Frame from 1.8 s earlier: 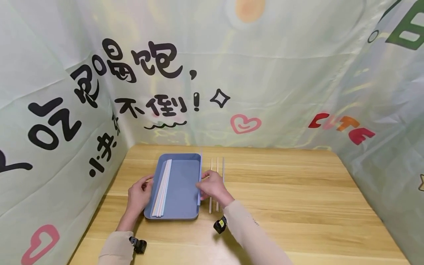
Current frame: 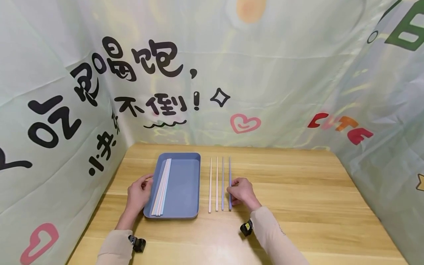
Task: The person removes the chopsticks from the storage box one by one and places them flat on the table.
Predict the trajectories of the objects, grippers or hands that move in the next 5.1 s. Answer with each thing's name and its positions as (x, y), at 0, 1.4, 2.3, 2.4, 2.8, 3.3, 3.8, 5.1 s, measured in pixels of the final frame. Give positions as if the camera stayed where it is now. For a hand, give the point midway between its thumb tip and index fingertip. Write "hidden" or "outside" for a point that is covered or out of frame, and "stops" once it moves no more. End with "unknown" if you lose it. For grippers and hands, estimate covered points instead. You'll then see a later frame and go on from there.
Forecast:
right hand: (233, 190) (225, 179) (188, 181) (185, 183) (177, 189) (171, 195) (168, 196) (168, 196)

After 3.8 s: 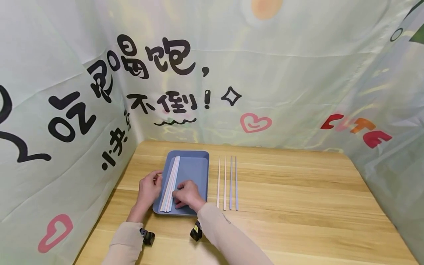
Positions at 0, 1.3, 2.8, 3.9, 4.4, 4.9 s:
light blue chopstick: (174, 184) (175, 184) (188, 176) (222, 172) (237, 178) (242, 182)
right hand: (177, 193) (176, 193) (189, 187) (224, 182) (239, 187) (245, 191)

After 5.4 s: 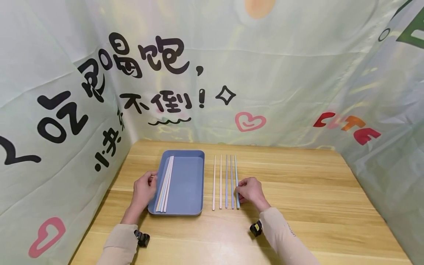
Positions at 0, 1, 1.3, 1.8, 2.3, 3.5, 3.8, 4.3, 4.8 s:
right hand: (241, 191) (230, 177) (214, 173) (193, 177) (183, 183) (173, 187) (171, 188) stops

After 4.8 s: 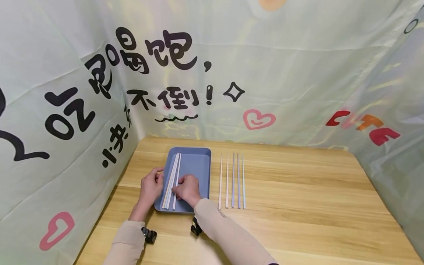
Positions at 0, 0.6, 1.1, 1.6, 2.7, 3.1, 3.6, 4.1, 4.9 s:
pale pink chopstick: (177, 181) (178, 181) (187, 176) (205, 168) (239, 170) (249, 172) (254, 179) stops
right hand: (178, 188) (179, 190) (188, 183) (207, 175) (242, 178) (253, 182) (258, 186) stops

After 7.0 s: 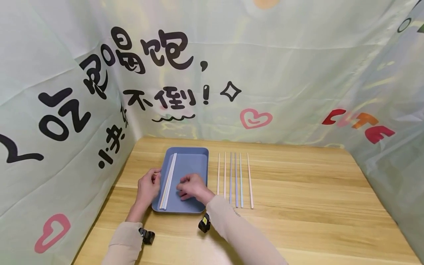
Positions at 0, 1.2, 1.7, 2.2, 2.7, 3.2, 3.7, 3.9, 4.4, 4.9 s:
pale pink chopstick: (170, 181) (171, 181) (173, 181) (176, 181) (183, 174) (200, 167) (218, 167) (226, 169) (246, 173) (257, 177)
right hand: (181, 187) (173, 189) (174, 190) (176, 192) (184, 185) (201, 176) (220, 178) (229, 179) (249, 183) (261, 186)

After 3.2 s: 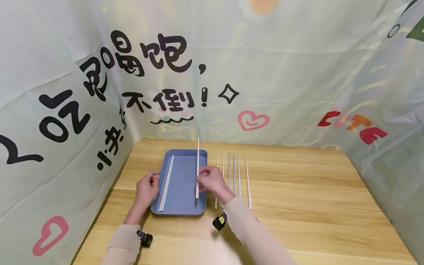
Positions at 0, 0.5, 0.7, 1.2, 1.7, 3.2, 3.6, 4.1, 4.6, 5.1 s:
pale pink chopstick: (198, 168) (216, 169) (225, 170) (244, 174) (255, 178) (256, 182) stops
right hand: (200, 177) (219, 179) (227, 180) (247, 184) (259, 187) (260, 193) (260, 191) (237, 175) (206, 174) (185, 180)

